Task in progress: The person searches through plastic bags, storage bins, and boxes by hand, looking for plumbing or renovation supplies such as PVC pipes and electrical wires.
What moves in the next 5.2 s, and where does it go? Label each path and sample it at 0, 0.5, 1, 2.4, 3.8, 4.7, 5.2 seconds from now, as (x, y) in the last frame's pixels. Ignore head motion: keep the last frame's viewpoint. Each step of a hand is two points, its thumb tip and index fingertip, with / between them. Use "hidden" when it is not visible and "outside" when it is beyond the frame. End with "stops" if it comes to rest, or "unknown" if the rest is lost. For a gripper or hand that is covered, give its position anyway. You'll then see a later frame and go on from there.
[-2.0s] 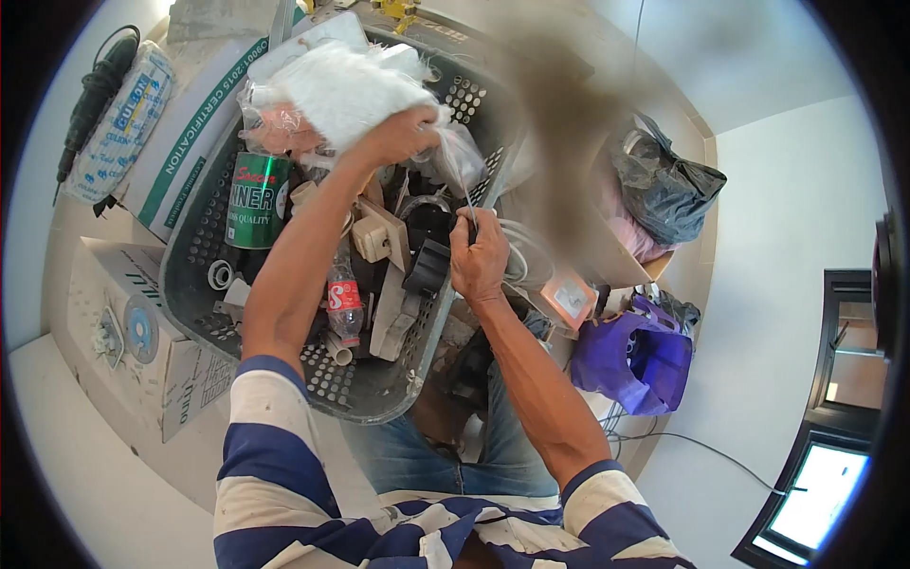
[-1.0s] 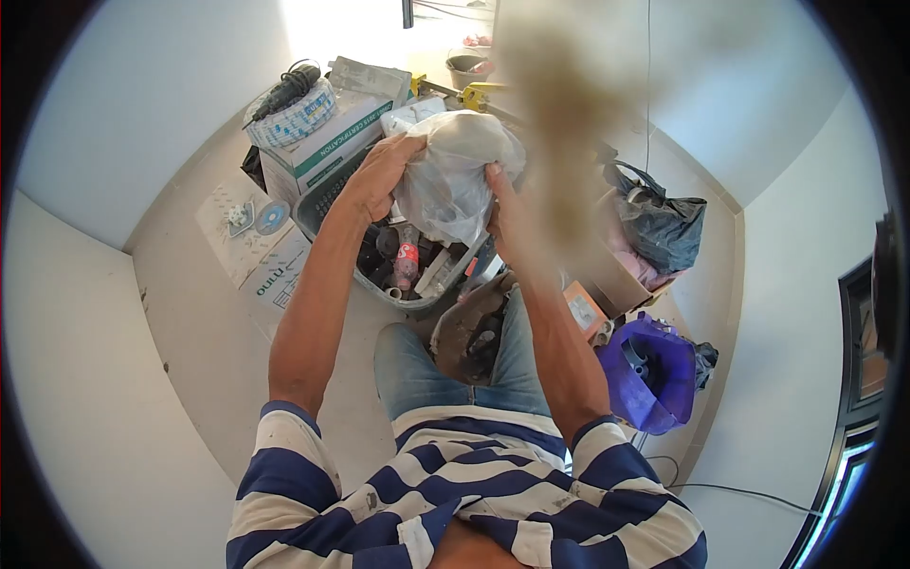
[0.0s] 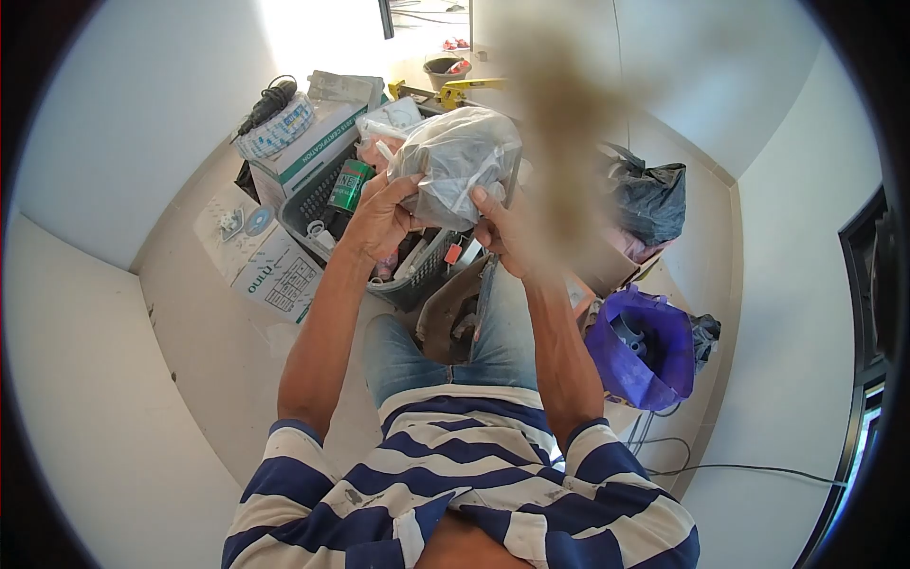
translucent plastic bag of pipe fittings: (455, 168) (451, 172) (424, 177) (424, 190) (410, 293) (390, 371) (392, 367)
blue hacksaw blade with red ends: (471, 267) (479, 283) (462, 297) (490, 211) hidden (387, 352) (395, 348)
left hand: (417, 175)/(430, 161) (400, 176)/(427, 165) (366, 209)/(407, 169) (364, 207)/(409, 186) (419, 309)/(397, 262) (382, 368)/(382, 366) (384, 368)/(384, 368)
right hand: (475, 189)/(479, 173) (460, 201)/(479, 174) (444, 222)/(469, 174) (464, 196)/(462, 178) (420, 280)/(423, 280) (401, 367)/(401, 368) (404, 360)/(401, 358)

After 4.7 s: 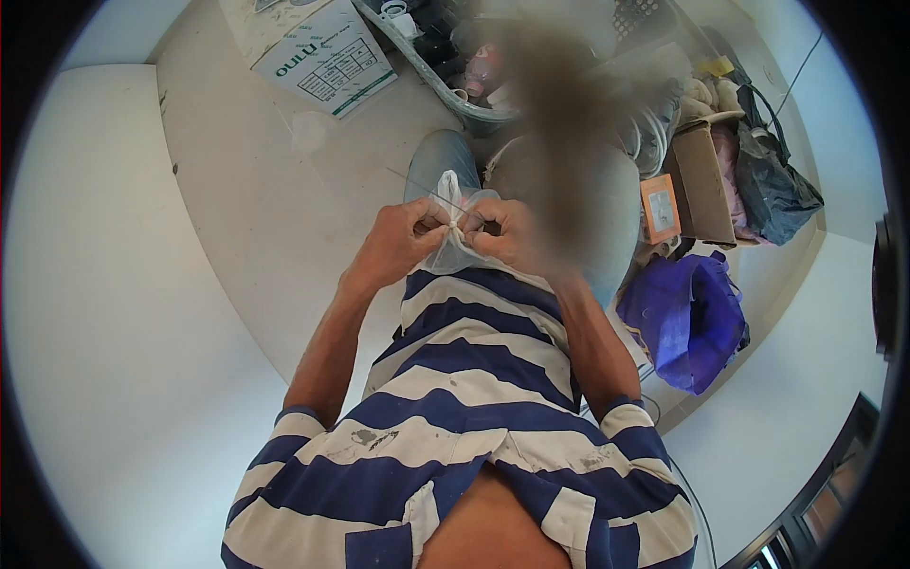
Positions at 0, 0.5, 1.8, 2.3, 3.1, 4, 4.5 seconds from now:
translucent plastic bag of pipe fittings: (454, 236) (458, 233) (473, 249) (467, 242) (459, 219) stops
blue hacksaw blade with red ends: (458, 209) (474, 210) (492, 221) (494, 213) (486, 185) hidden hidden
left hand: (444, 230)/(444, 224) (447, 230)/(444, 227) (470, 226)/(465, 225) (456, 208)/(454, 210) (436, 190)/(442, 191) (435, 198)/(433, 188) (426, 222)/(427, 210)
right hand: (473, 239)/(469, 236) (481, 233)/(475, 225) (483, 236)/(486, 225) (483, 226)/(479, 208) (483, 193)/(483, 189) (466, 191)/(452, 176) (479, 222)/(477, 205)

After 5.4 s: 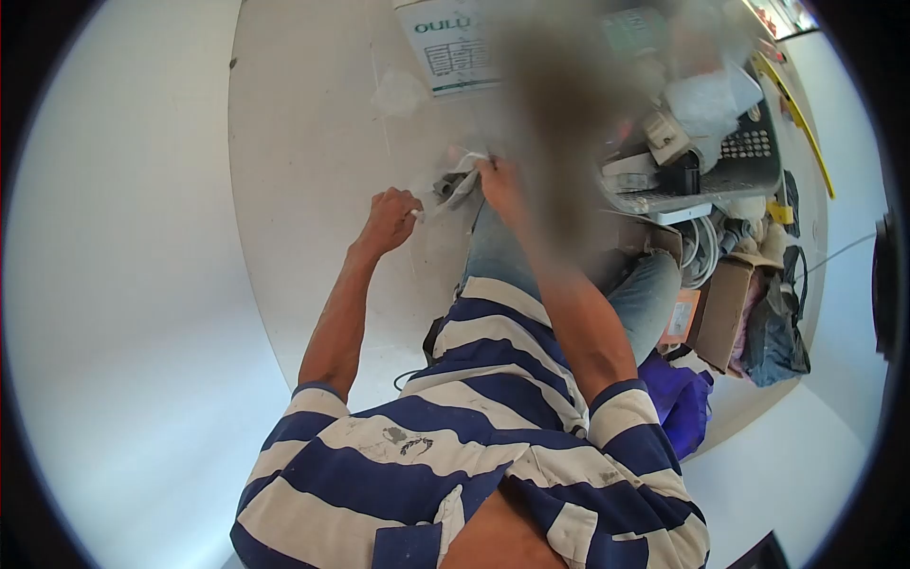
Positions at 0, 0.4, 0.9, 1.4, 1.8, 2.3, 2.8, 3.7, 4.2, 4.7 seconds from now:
translucent plastic bag of pipe fittings: (452, 185) (454, 175) (457, 174) (459, 169) (454, 175) (458, 171) (454, 171) (467, 171) (459, 169) (459, 173)
blue hacksaw blade with red ends: hidden hidden hidden hidden hidden hidden hidden (620, 117) (625, 149) (625, 152)
left hand: (405, 215)/(415, 212) (458, 196)/(470, 186) (454, 172)/(450, 171) (467, 176)/(455, 179) (440, 173)/(449, 173) (455, 180)/(450, 178) (447, 175)/(446, 170) (472, 149)/(464, 155) (445, 146)/(446, 149) (436, 158)/(434, 157)
right hand: (478, 160)/(483, 167) (482, 162)/(483, 172) (487, 149)/(495, 152) (490, 153)/(495, 158) (499, 153)/(501, 160) (493, 161)/(492, 169) (491, 150)/(495, 157) (606, 121)/(607, 118) (617, 146)/(622, 143) (618, 147)/(622, 144)

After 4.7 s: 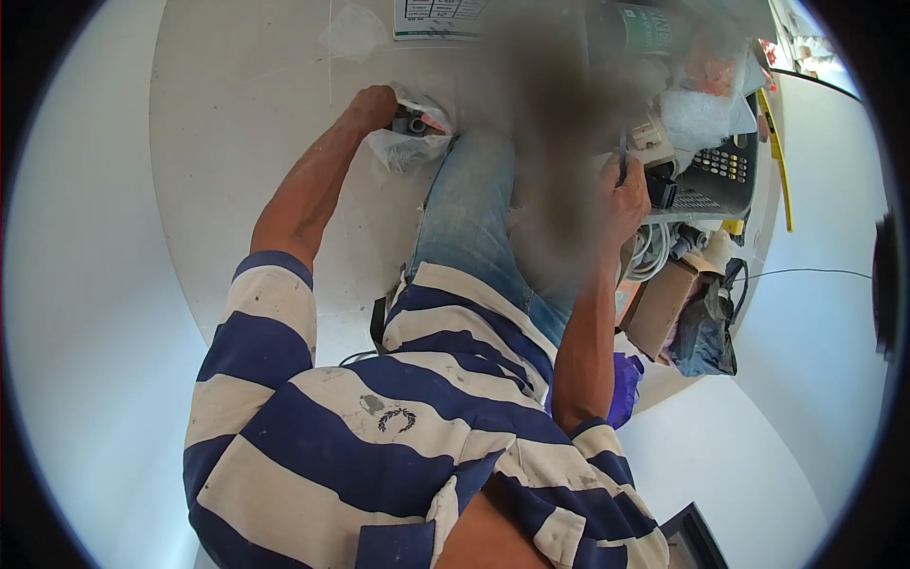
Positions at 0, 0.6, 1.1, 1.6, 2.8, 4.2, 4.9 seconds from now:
translucent plastic bag of pipe fittings: (412, 134) (411, 137) (411, 137) (408, 136) (407, 149) (438, 136) (440, 131)
gray PVC elbow fitting: hidden (395, 114) (352, 152) (319, 186) stops
left hand: (387, 113)/(385, 111) (390, 104)/(392, 97) (404, 133)/(390, 127) (413, 133)/(402, 124) (422, 205)/(430, 190) (448, 127)/(444, 122) (438, 121)/(450, 108)

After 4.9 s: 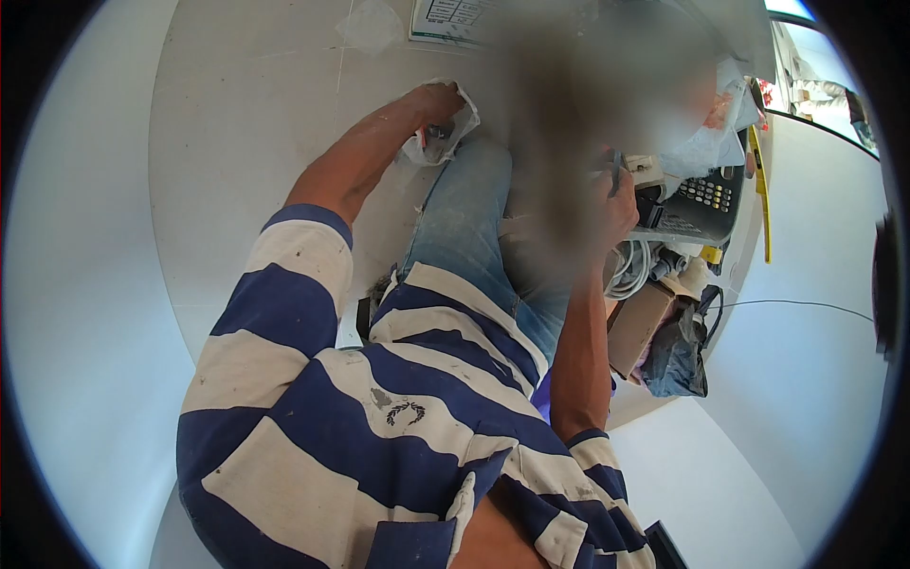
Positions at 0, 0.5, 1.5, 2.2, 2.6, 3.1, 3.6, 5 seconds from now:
translucent plastic bag of pipe fittings: (444, 131) (416, 134) (418, 129) (415, 132) (422, 119) (414, 127) (409, 129) (406, 125)
left hand: (440, 123)/(453, 112) (416, 126)/(424, 119) (423, 108)/(427, 103) (420, 127)/(421, 116) (427, 94)/(427, 91) (440, 96)/(432, 94) (411, 114)/(418, 110) (380, 144)/(381, 145)

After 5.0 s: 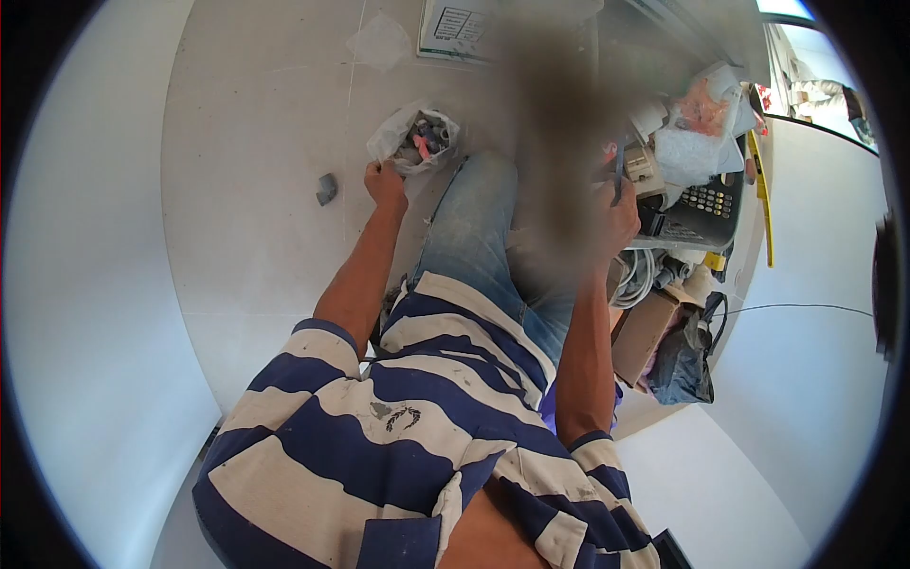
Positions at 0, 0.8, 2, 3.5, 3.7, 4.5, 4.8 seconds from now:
translucent plastic bag of pipe fittings: (415, 139) (401, 134) (412, 130) (429, 141) (424, 135) (414, 135) (435, 140)
left hand: (390, 158)/(390, 159) (362, 145)/(365, 145) (378, 106)/(363, 101) (402, 121)/(412, 114) (395, 119)/(407, 108) (400, 140)/(383, 127) (446, 147)/(442, 132)

